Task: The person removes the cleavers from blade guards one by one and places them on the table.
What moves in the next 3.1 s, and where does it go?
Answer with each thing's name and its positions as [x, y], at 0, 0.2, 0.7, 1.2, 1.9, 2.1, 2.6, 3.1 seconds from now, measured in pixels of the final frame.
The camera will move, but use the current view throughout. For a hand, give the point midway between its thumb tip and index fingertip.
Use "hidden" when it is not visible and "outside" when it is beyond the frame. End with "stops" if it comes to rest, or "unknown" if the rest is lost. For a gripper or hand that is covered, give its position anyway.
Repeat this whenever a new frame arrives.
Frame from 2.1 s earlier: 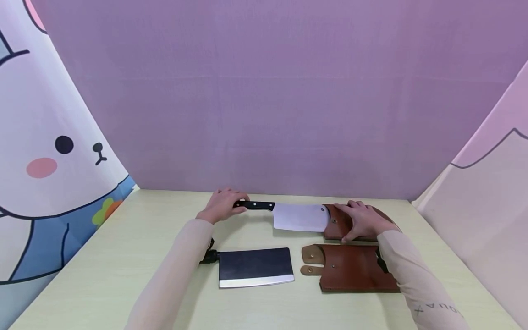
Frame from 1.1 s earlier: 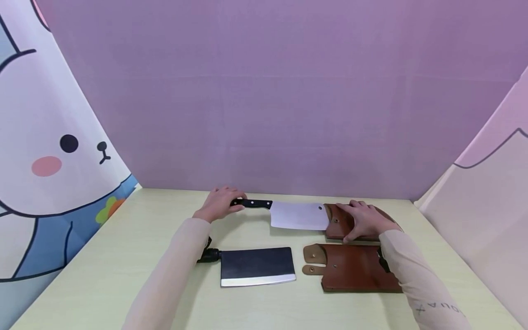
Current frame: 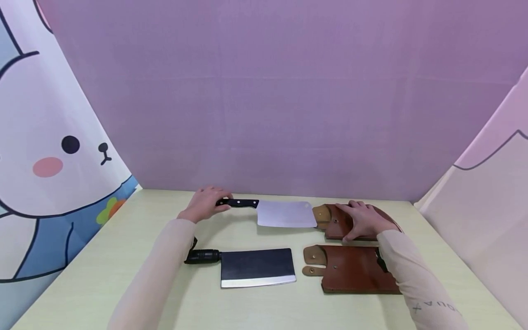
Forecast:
silver cleaver with black riveted handle: [269, 213] [265, 212] [256, 213] [251, 215] [245, 219] [244, 220] stops
left hand: [230, 204] [225, 204] [216, 205] [210, 207] [203, 212] [203, 213] [204, 216] [204, 218]

